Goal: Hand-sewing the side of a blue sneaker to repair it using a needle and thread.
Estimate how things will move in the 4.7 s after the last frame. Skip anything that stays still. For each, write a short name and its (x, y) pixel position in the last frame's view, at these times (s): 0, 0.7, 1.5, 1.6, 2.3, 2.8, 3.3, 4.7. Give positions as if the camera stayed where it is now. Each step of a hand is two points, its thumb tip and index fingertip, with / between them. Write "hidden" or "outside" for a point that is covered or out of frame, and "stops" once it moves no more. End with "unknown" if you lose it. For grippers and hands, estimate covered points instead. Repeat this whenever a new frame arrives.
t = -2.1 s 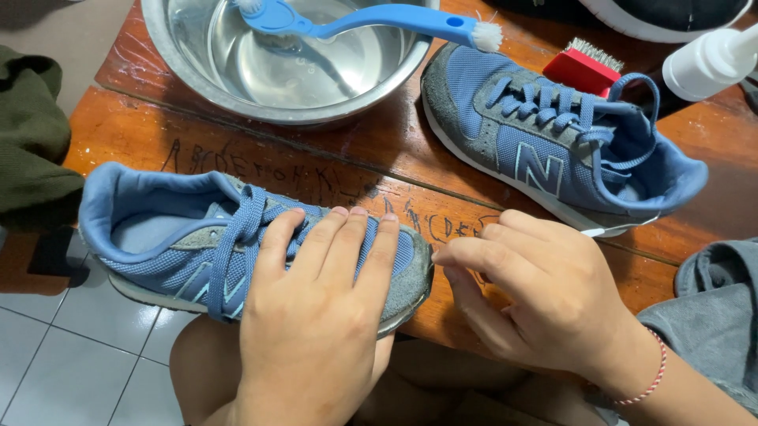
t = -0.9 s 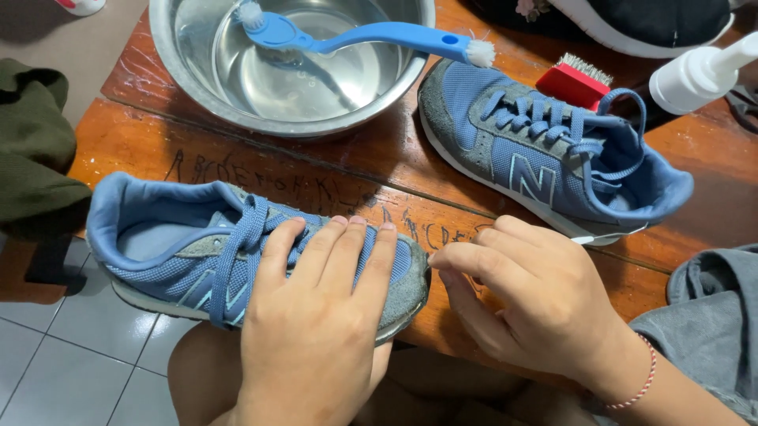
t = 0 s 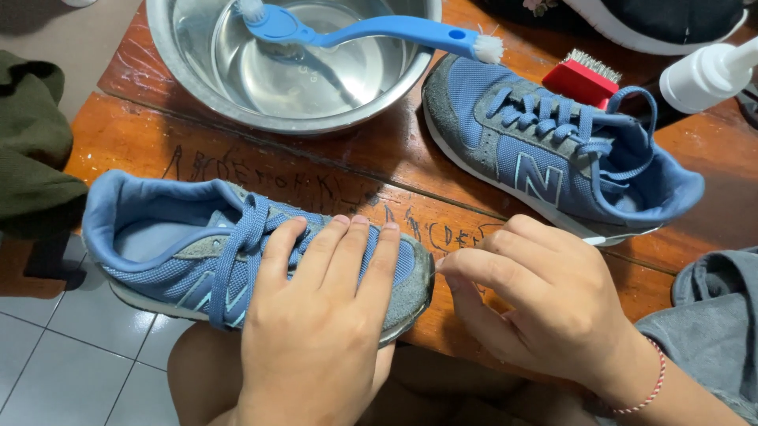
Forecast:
white-handled metal hook tool: (593, 240) (590, 238) (591, 235) (591, 233) (585, 222) stops
right hand: (453, 266)/(447, 259) (451, 267)/(447, 265) (451, 267)/(448, 267) (453, 263)/(449, 267) (462, 275)/(453, 277) stops

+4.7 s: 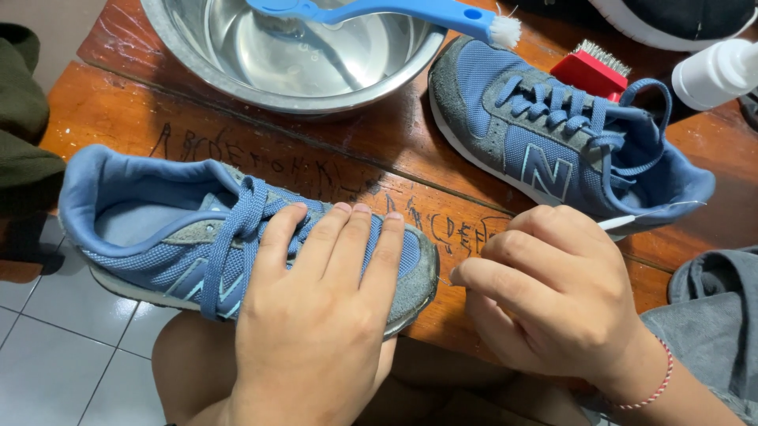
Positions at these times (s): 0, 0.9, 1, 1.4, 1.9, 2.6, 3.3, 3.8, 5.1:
left hand: (370, 307)/(395, 221) (372, 309)/(395, 221) (374, 309)/(394, 221) (374, 309)/(397, 219) (382, 299)/(396, 222) (386, 298)/(397, 221) (384, 303)/(396, 220) (377, 306)/(394, 220) (377, 266)/(386, 221)
right hand: (479, 268)/(466, 270) (478, 266)/(465, 270) (480, 255)/(468, 266) (477, 262)/(465, 264) (480, 272)/(467, 273) (474, 268)/(463, 272) (472, 263)/(467, 270) (469, 265)/(461, 269) (452, 273)/(448, 269)

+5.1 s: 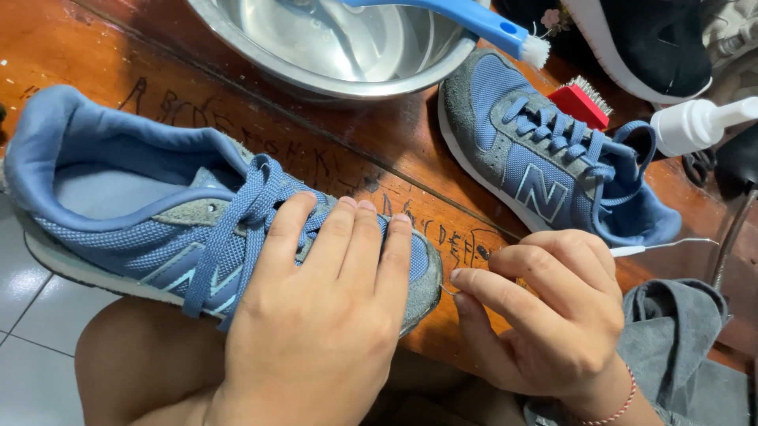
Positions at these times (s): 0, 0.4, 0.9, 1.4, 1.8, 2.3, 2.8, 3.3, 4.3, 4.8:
white-handled metal hook tool: (624, 251) (631, 253) (628, 252) (628, 255) (644, 250) (630, 252) (625, 249) (634, 245) (655, 243) (637, 239)
left hand: (391, 269)/(401, 222) (390, 269)/(400, 222) (391, 270)/(398, 221) (391, 271)/(399, 222) (388, 273)/(400, 222) (391, 271)/(399, 222) (388, 272)/(400, 221) (391, 269)/(402, 222) (379, 314)/(411, 224) (374, 311)/(411, 223)
right hand: (467, 283)/(460, 278) (467, 285)/(463, 277) (467, 283)/(462, 280) (466, 283)/(461, 280) (474, 265)/(474, 266) (466, 288)/(461, 284) (465, 287)/(460, 283) (467, 263)/(465, 268) (480, 257)/(486, 262) (470, 282)/(467, 276)

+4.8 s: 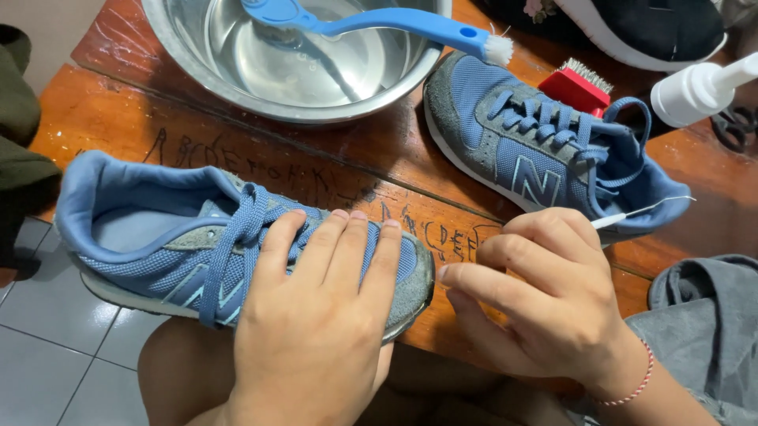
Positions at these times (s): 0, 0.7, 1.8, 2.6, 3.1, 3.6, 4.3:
white-handled metal hook tool: (606, 221) (589, 224) (588, 224) (608, 227) (647, 231) (616, 226) (601, 227)
left hand: (374, 313)/(393, 228) (374, 280)/(384, 228) (374, 274)/(385, 228) (375, 320)/(391, 228) (370, 313)/(394, 233) (369, 314)/(395, 232) (375, 311)/(392, 226)
right hand: (451, 278)/(447, 273) (446, 273)/(446, 288) (448, 266)/(450, 285) (444, 256)/(446, 252) (503, 252)/(477, 240) (512, 260)/(479, 255) (476, 264)/(465, 268)

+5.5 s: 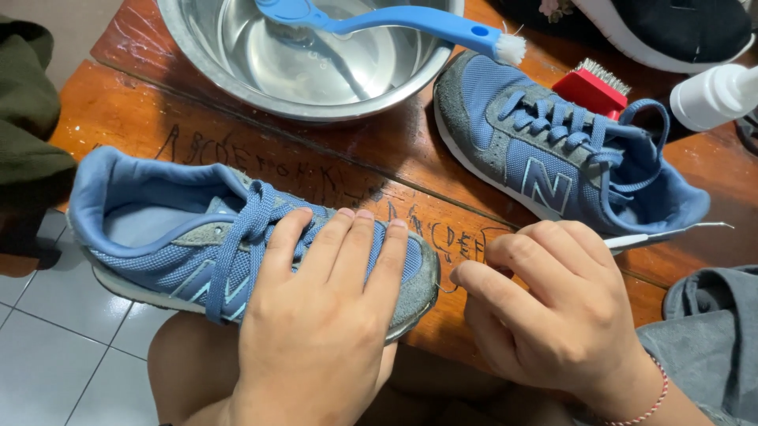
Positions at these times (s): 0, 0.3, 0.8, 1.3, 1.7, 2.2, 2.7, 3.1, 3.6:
white-handled metal hook tool: (622, 241) (642, 240) (626, 239) (624, 239) (626, 233) (607, 226) (601, 235) (599, 245) (597, 257)
left hand: (380, 311)/(398, 227) (376, 316)/(399, 229) (382, 310)/(400, 228) (382, 308)/(407, 233) (372, 316)/(399, 234) (376, 317)/(392, 227) (374, 276)/(385, 228) (368, 266)/(379, 229) (368, 266)/(375, 229)
right hand: (488, 267)/(467, 270) (492, 262)/(481, 270) (483, 257)/(471, 265) (488, 274)/(472, 271) (467, 287)/(468, 265) (454, 278)/(460, 274) (446, 284)/(456, 285) (442, 278)/(457, 288) (437, 282)/(450, 289)

